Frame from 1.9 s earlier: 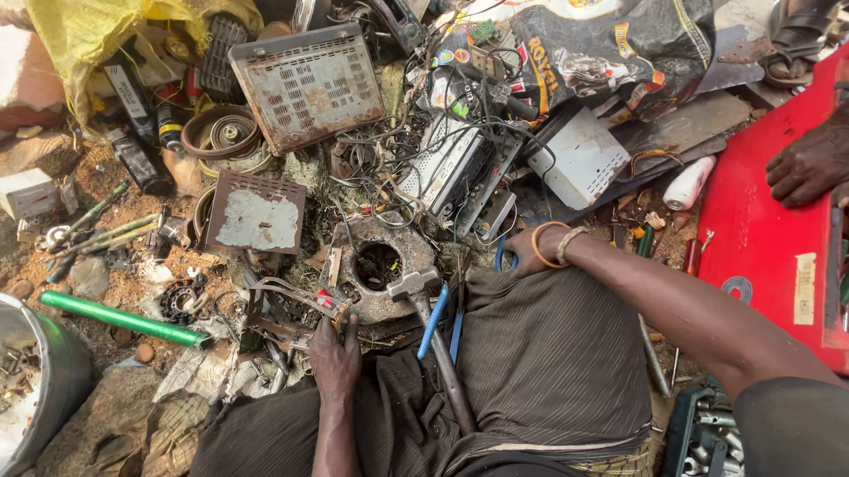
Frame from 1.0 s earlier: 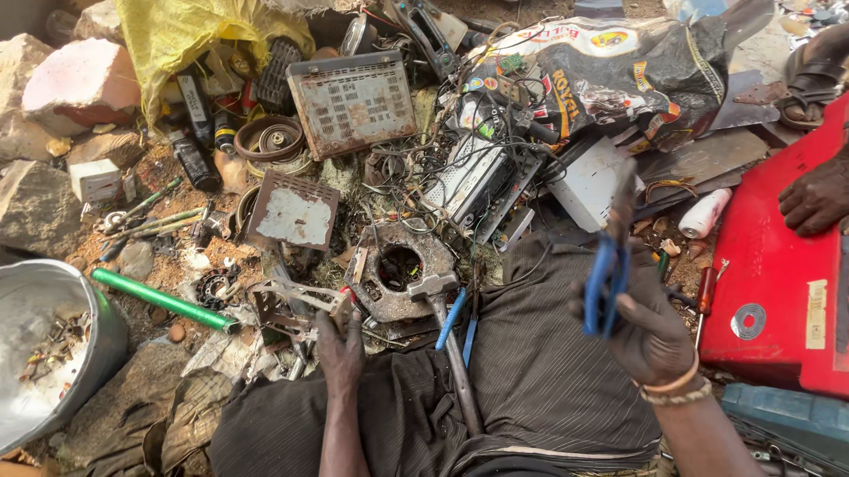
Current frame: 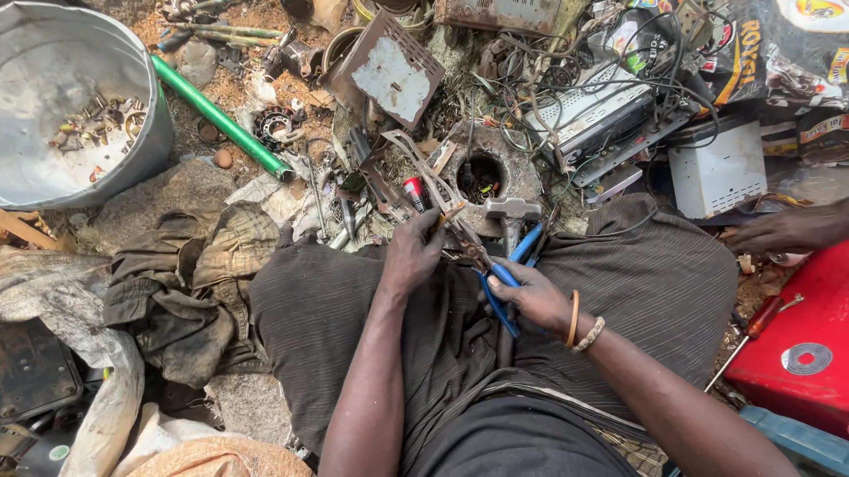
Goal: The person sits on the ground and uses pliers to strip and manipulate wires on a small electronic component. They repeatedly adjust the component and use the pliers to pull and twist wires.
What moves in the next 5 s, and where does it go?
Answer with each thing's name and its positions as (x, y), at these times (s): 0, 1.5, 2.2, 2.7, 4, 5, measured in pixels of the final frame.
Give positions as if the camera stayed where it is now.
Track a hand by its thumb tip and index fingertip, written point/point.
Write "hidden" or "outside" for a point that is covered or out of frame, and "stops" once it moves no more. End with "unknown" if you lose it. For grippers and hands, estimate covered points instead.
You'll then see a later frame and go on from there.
blue-handled pliers: (486, 269) (469, 264) (471, 267) (464, 255) (468, 257) (485, 313)
slotted metal component with yellow end piece: (424, 174) (405, 176) (405, 177) (403, 172) (401, 165) (445, 195)
left hand: (443, 227)/(446, 213) (425, 230)/(427, 212) (418, 231)/(420, 212) (422, 230)/(421, 213) (416, 221)/(409, 201) (464, 245)/(466, 224)
right hand: (491, 282)/(483, 260) (460, 275)/(456, 258) (472, 266)/(459, 273) (464, 275)/(462, 266) (466, 282)/(470, 249) (471, 229)/(469, 231)

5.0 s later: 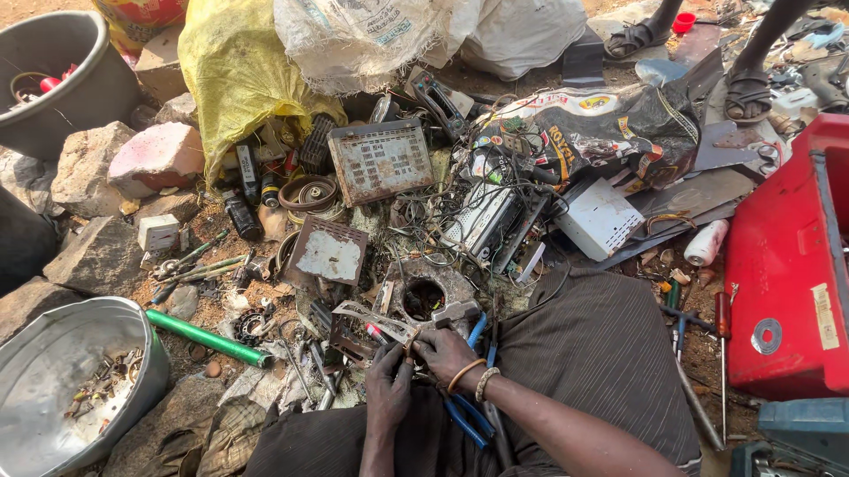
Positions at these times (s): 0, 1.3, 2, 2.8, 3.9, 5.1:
left hand: (410, 357)/(407, 340) (408, 360)/(405, 341) (408, 359)/(403, 340) (414, 344)/(407, 321) (412, 347)/(405, 331) (404, 359)/(397, 347)

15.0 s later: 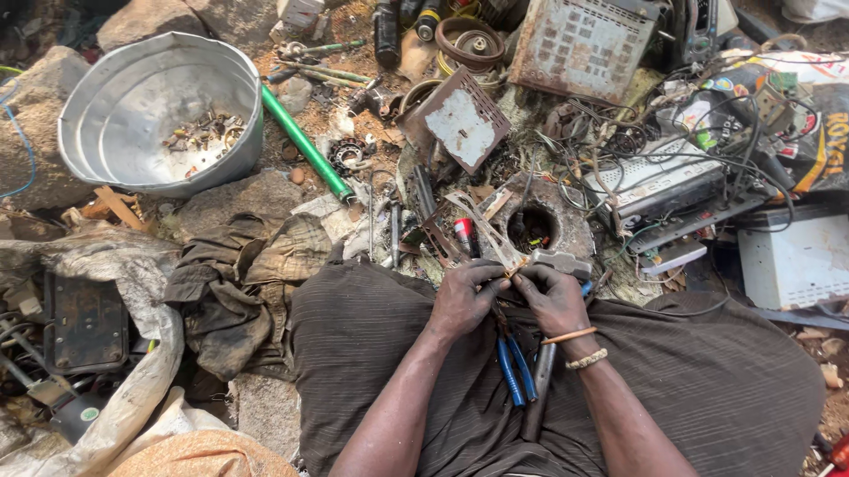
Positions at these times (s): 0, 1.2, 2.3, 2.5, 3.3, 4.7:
left hand: (508, 283)/(503, 269) (508, 284)/(505, 270) (508, 285)/(506, 272) (508, 281)/(506, 268) (510, 284)/(508, 271) (496, 266)/(478, 233)
right hand: (516, 278)/(514, 273) (512, 281)/(514, 274) (513, 282)/(517, 270) (513, 282)/(518, 270) (519, 284)/(523, 276) (482, 284)/(500, 251)

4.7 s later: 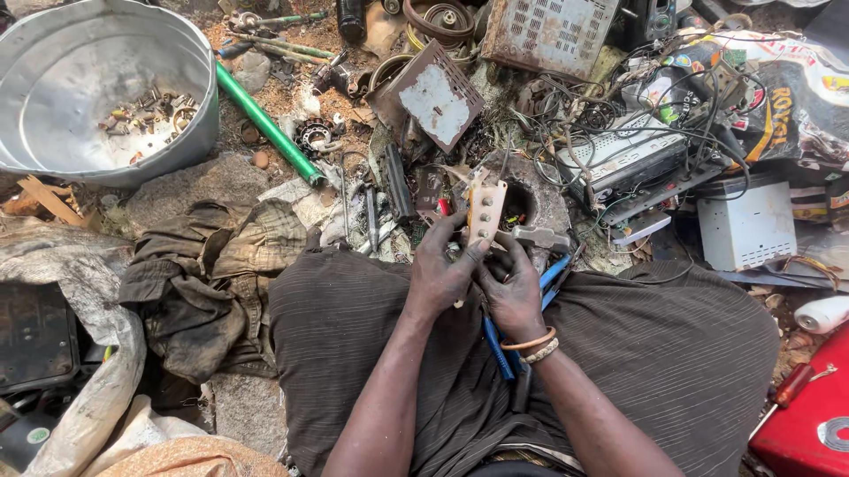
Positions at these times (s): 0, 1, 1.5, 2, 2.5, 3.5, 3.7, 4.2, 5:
blue-handled pliers: (496, 342) (549, 333) (561, 341) (556, 314) (556, 306) (554, 294) (550, 297) (552, 291) (564, 304)
slotted metal component with yellow end piece: (482, 212) (485, 219) (495, 239) (492, 234) (489, 232) (487, 228) (482, 226) (484, 227) (488, 231)
left hand: (484, 244)/(464, 211) (493, 239)/(478, 216) (513, 288)/(500, 262) (510, 288)/(511, 257) (506, 285)/(510, 264) (510, 279)/(510, 261) (506, 277)/(500, 260) (508, 282)/(502, 260) (511, 285)/(512, 263)
right hand: (471, 262)/(485, 229) (566, 358)/(557, 324) (569, 358)/(554, 331) (571, 331)/(556, 308) (579, 316)/(557, 306) (565, 326)/(569, 285) (556, 313)/(543, 291) (573, 296)/(567, 308) (573, 324)/(565, 292)

